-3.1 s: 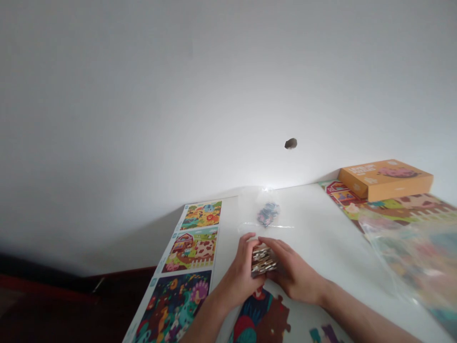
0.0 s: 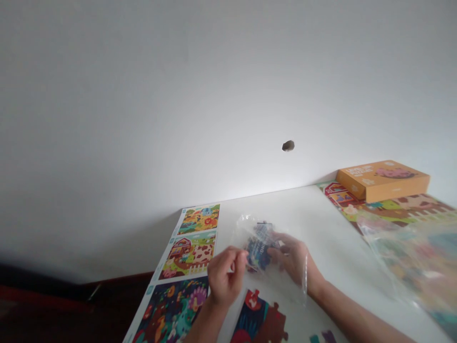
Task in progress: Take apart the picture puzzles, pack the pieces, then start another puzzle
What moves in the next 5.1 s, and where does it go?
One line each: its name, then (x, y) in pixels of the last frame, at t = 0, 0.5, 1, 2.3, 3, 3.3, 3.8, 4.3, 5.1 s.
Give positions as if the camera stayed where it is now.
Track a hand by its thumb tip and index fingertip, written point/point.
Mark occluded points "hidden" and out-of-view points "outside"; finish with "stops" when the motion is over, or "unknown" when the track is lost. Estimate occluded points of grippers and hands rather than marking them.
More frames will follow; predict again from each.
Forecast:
bunch of dark blue puzzle pieces: (261, 251) (259, 255) (253, 252) (246, 237) (252, 224) stops
clear plastic bag with printed text: (268, 254) (269, 255) (266, 255) (259, 237) (261, 223) stops
brown, red and teal puzzle section: (259, 322) (259, 322) (259, 322) (259, 322) (252, 321) (258, 290) (264, 288) (263, 286) (259, 279)
left hand: (244, 258)/(248, 258) (251, 248)/(247, 226) (242, 244)/(246, 232) (230, 249)/(233, 228) (235, 240)/(236, 243) (252, 263)/(254, 258) (261, 303)/(261, 265) (256, 268)/(259, 263) (261, 268)/(260, 252)
right hand: (270, 248)/(267, 240) (271, 253)/(259, 239) (271, 276)/(262, 270) (269, 281)/(268, 268) (265, 341)/(246, 302) (268, 312)/(265, 261) (277, 314)/(276, 267) (274, 269)/(272, 267) (269, 257)/(271, 259)

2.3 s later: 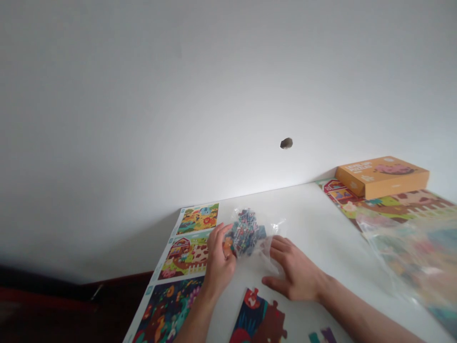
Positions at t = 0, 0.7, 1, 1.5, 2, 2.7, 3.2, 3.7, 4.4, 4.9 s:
bunch of dark blue puzzle pieces: (244, 236) (250, 224) stops
clear plastic bag with printed text: (257, 236) (259, 223) stops
brown, red and teal puzzle section: (258, 320) (250, 321) (257, 289) (263, 287) (261, 285) (257, 278) (254, 278) (255, 279) (252, 280) (250, 279)
left hand: (229, 248)/(231, 227) (233, 239)/(235, 242) (251, 262)/(253, 257) (260, 301)/(260, 264) (255, 267)/(258, 262) (260, 267)/(259, 251) (258, 261)/(257, 251) (261, 264)/(261, 262) (235, 242)/(232, 244) (241, 248)/(237, 254)
right hand: (268, 279)/(267, 267) (264, 340)/(245, 301) (267, 310)/(264, 259) (276, 312)/(275, 266) (273, 268)/(271, 266) (268, 255)/(270, 257) (264, 256)/(270, 258) (263, 260)/(268, 255) (278, 300)/(265, 280) (265, 298)/(255, 281)

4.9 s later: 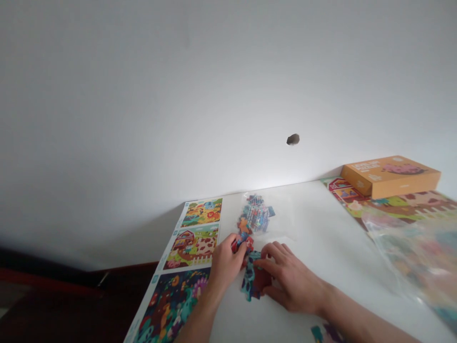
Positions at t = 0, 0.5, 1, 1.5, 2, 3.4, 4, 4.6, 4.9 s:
bunch of dark blue puzzle pieces: (256, 218) (256, 218) (256, 218) (256, 218) (256, 218) (256, 218) (256, 218) (252, 222) (253, 234)
clear plastic bag with printed text: (266, 216) (266, 216) (266, 216) (266, 216) (266, 216) (266, 216) (266, 216) (262, 228) (268, 240)
brown, red and teal puzzle section: (254, 272) (254, 276) (255, 266) (256, 256) (261, 258) (249, 247) (305, 230) (282, 243) (281, 238)
teal and purple puzzle piece: (326, 333) (326, 333) (326, 333) (326, 333) (326, 333) (271, 278) hidden hidden hidden
left hand: (245, 242)/(241, 248) (248, 241)/(243, 246) (251, 251)/(253, 248) (253, 248)/(254, 245) (253, 255)/(256, 242) (256, 243)/(252, 238) (258, 252)/(264, 242) (275, 259)/(274, 258) (284, 278)/(285, 279)
right hand: (269, 291)/(259, 274) (261, 303)/(253, 268) (268, 281)/(264, 267) (267, 262)/(264, 249) (278, 260)/(271, 247) (272, 288)/(268, 269) (300, 225)/(303, 226) (277, 240)/(272, 227) (280, 228)/(275, 220)

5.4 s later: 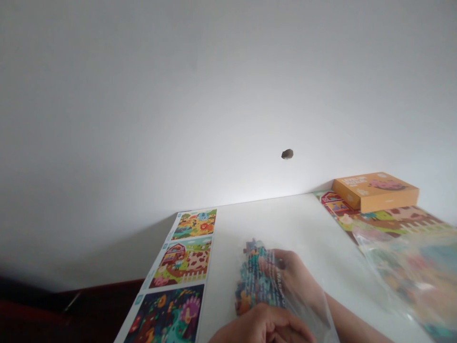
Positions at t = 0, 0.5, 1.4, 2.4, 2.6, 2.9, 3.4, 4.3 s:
clear plastic bag with printed text: (267, 265) (272, 280) (272, 297) (258, 250) (257, 245) (253, 239) (267, 189) (268, 189)
crumpled translucent plastic bag: (408, 275) (408, 275) (408, 275) (408, 275) (408, 275) (408, 275) (408, 275) (442, 278)
yellow safari animal puzzle: (425, 289) (425, 289) (425, 289) (425, 289) (425, 289) (425, 289) (425, 289) outside

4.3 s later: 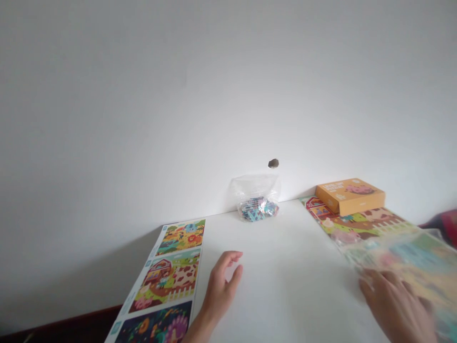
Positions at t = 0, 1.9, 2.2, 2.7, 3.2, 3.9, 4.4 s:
crumpled translucent plastic bag: (403, 272) (241, 241) (218, 236) (244, 244) (193, 226) (196, 227) (196, 227)
yellow safari animal puzzle: (426, 288) hidden (277, 309) (272, 304) (275, 305) stops
left hand: (241, 265)/(242, 257) (218, 263)/(209, 244) (206, 252)/(198, 241) (225, 252)/(220, 248) (198, 252)/(177, 247) (223, 273)/(233, 259) (227, 273)/(236, 262)

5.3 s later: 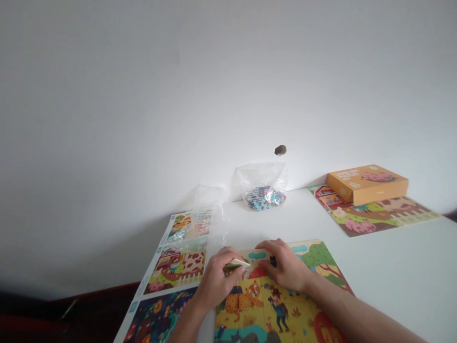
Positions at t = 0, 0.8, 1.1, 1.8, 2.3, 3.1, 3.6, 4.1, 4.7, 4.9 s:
green treetop puzzle piece: (236, 265) (238, 250) (229, 247) (229, 249) (232, 253) (231, 252) (235, 254) (240, 260) (242, 259) (245, 262)
blue cloud puzzle piece: (257, 255) (257, 255) (257, 255) (254, 259) (253, 258) (252, 260) (253, 267) (265, 247) (278, 234) (267, 249)
left hand: (242, 266)/(244, 270) (240, 252)/(244, 248) (235, 245)/(236, 245) (233, 246)/(229, 235) (228, 248)/(230, 238) (240, 255)/(236, 240) (240, 252)/(238, 241) (246, 261)/(251, 248) (248, 263)/(250, 247) (246, 252)/(253, 247)
right hand: (264, 263)/(257, 253) (261, 270)/(254, 251) (256, 272)/(253, 255) (257, 280)/(252, 260) (258, 278)/(254, 259) (251, 307)/(252, 256) (255, 293)/(253, 262) (260, 263)/(266, 243) (278, 233)/(279, 227) (263, 249)/(263, 243)

